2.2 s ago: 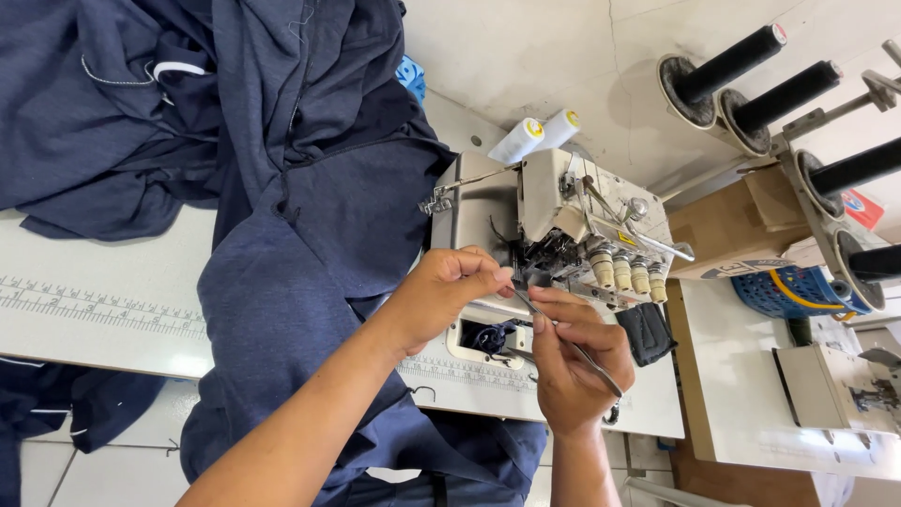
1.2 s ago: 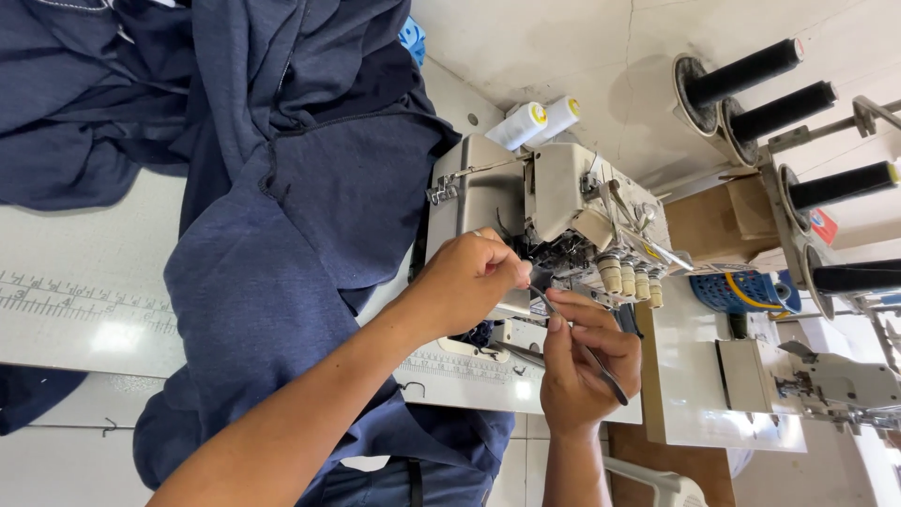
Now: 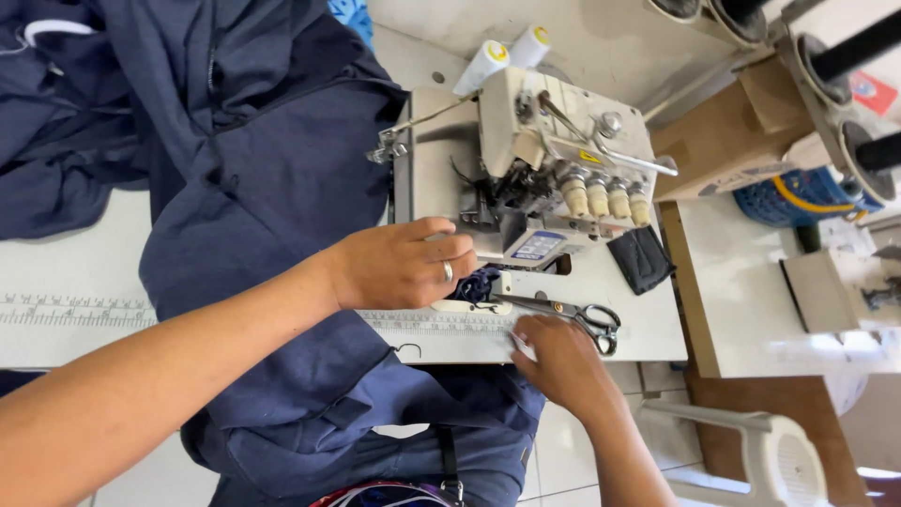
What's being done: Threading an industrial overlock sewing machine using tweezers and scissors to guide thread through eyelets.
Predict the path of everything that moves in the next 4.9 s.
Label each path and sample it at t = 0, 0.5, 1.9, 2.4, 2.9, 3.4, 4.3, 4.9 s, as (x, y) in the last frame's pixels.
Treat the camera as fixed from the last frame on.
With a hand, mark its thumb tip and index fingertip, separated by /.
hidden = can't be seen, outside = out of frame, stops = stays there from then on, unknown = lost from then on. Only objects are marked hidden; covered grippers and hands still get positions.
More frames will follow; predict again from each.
metal tweezers: (515, 338) (522, 341) (522, 341) (522, 341) (505, 329) (591, 340) (563, 302) (549, 298)
black-handled tailor's scissors: (566, 311) (566, 311) (561, 325) (580, 319) (528, 307) stops
left hand: (463, 265)/(442, 275) (522, 270)/(509, 277) (517, 283)/(516, 288) (517, 284)/(517, 289) (496, 270)/(502, 270) (495, 270)/(499, 276) (491, 259)/(506, 256) (473, 259)/(506, 254)
right hand: (514, 356)/(521, 343) (520, 308)/(535, 278) (541, 319)/(552, 306) (554, 305)/(552, 295) (477, 334)/(474, 320) (516, 331)/(536, 328) (534, 286)/(557, 296) (529, 278)/(547, 294)

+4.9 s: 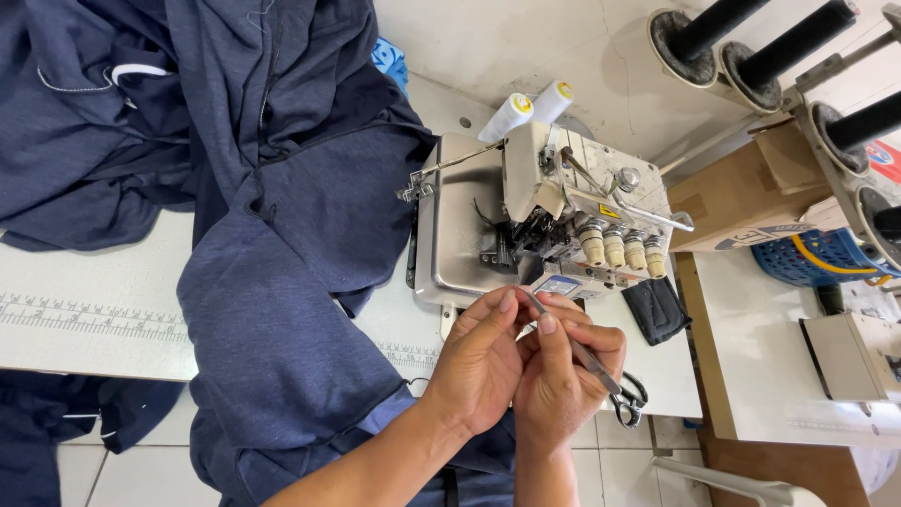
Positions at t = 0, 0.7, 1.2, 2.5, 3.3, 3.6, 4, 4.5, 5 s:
metal tweezers: (574, 342) (520, 326) (491, 259) (481, 253) stops
left hand: (495, 297)/(526, 294) (489, 294)/(494, 285) (490, 238)/(507, 232) (489, 238)/(505, 237) (492, 238)/(503, 234) (495, 239)/(505, 235) (492, 239)/(506, 236) (489, 239)/(503, 238) (490, 241)/(506, 229)
right hand: (547, 319)/(565, 336) (532, 303)/(555, 319) (520, 253)/(523, 256) (519, 250)/(518, 250) stops

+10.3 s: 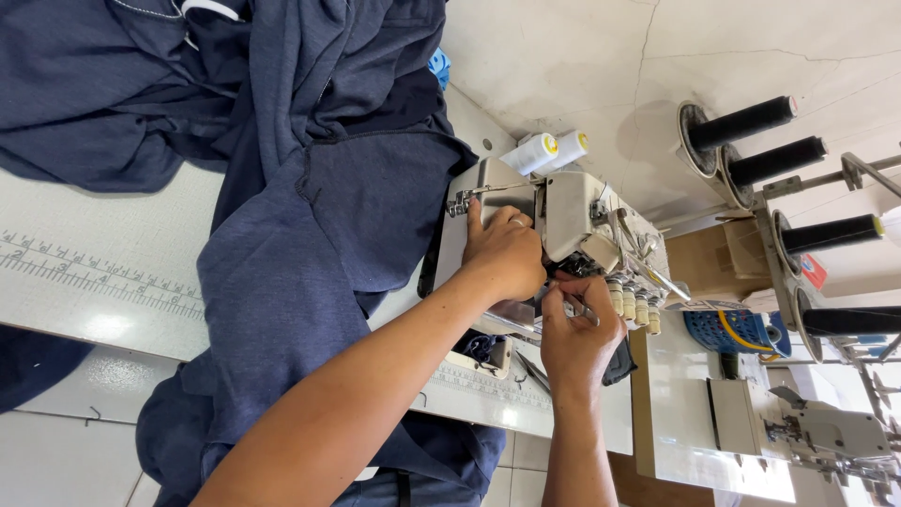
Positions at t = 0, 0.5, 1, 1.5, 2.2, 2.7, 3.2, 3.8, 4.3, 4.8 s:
metal tweezers: (573, 304) (583, 305) (588, 305) (702, 390) (658, 439) (613, 421) stops
black-handled tailor's scissors: (536, 373) (536, 373) (536, 373) (536, 373) (536, 373) (536, 373) (570, 406) (564, 411) (589, 399) (656, 432)
left hand: (531, 262)/(529, 248) (529, 260)/(534, 242) (528, 260)/(532, 248) (543, 297)/(552, 276) (594, 372)/(587, 369) (571, 370)/(570, 366) (582, 394)/(587, 389) (585, 405)/(593, 402) (570, 388)/(571, 382) (548, 357)/(544, 353)
right hand: (557, 290)/(556, 291) (562, 289)/(560, 291) (563, 286)/(561, 286) (601, 347)/(624, 369) (544, 417)/(549, 408) (515, 379)/(529, 359) (589, 409)/(590, 410) (589, 409)/(568, 428) (539, 382)/(550, 364) (515, 413)/(521, 411)

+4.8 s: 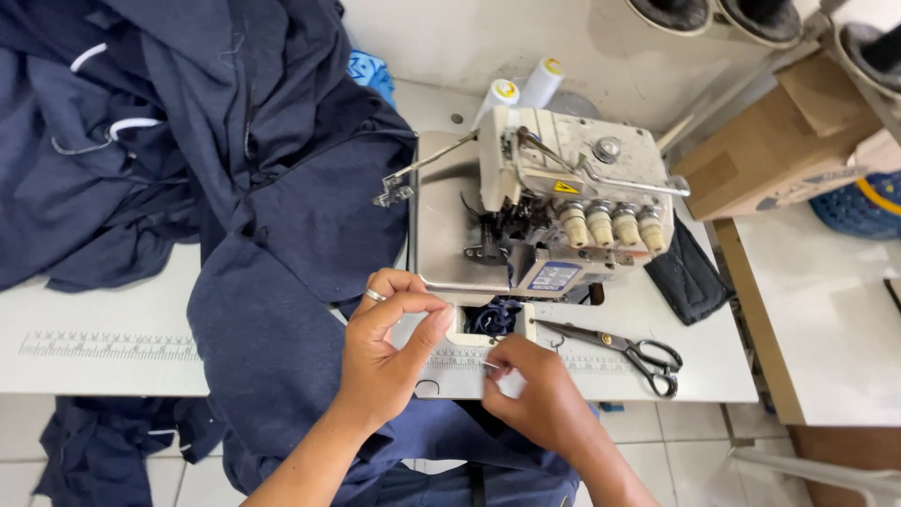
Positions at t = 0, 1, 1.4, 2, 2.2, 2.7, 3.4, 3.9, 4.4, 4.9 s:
metal tweezers: (487, 363) (493, 363) (469, 357) (454, 351) (447, 330) (447, 296) (420, 252) stops
left hand: (445, 315)/(448, 311) (470, 320)/(475, 312) (470, 322)/(472, 316) (465, 324)/(470, 307) (435, 297)/(457, 290) (403, 258)/(424, 242) (471, 231)/(486, 231) stops
right hand: (493, 381)/(494, 378) (526, 345)/(545, 344) (512, 340)/(534, 338) (507, 330)/(529, 335) (508, 313)/(526, 325) (514, 270)/(523, 283) (488, 240)/(486, 242) stops

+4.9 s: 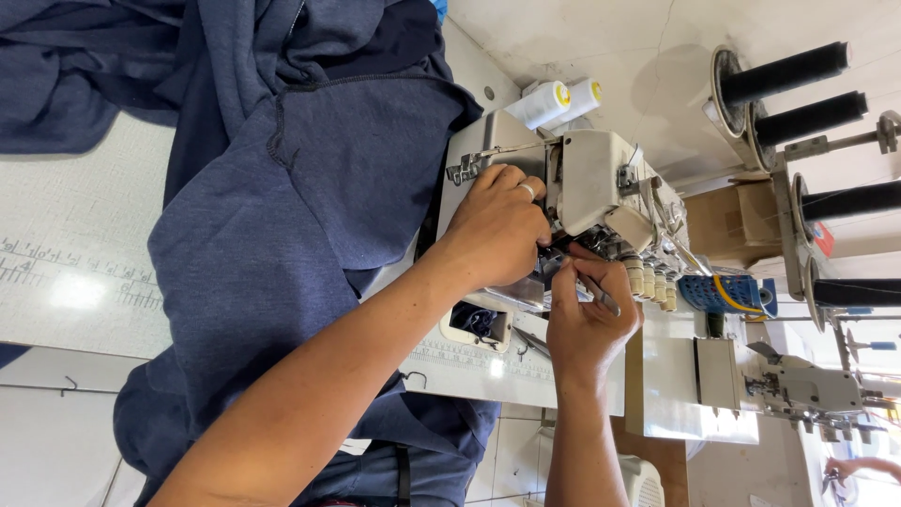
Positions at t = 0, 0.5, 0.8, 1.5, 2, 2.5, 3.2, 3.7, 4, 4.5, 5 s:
metal tweezers: (593, 287) (592, 288) (592, 287) (594, 286) (593, 288) (592, 287) (592, 288) (592, 288) (591, 287) (606, 307) (558, 402)
left hand: (530, 239)/(543, 241) (531, 241)/(543, 240) (528, 240)/(542, 236) (529, 246)/(542, 234) (529, 246)/(544, 238) (530, 247)/(544, 240) (528, 243)/(539, 240) (528, 242)/(540, 237) (528, 238)/(539, 234) (536, 232)/(539, 235) (541, 232)/(537, 210)
right hand: (571, 263)/(573, 265) (571, 262)/(573, 264) (570, 261)/(572, 263) (574, 261)/(574, 264) (573, 261)/(575, 265) (573, 260)/(575, 264) (571, 261)/(575, 263) (572, 260)/(576, 262) (572, 258)/(573, 262) (581, 274)/(594, 277) (530, 382)/(548, 379)

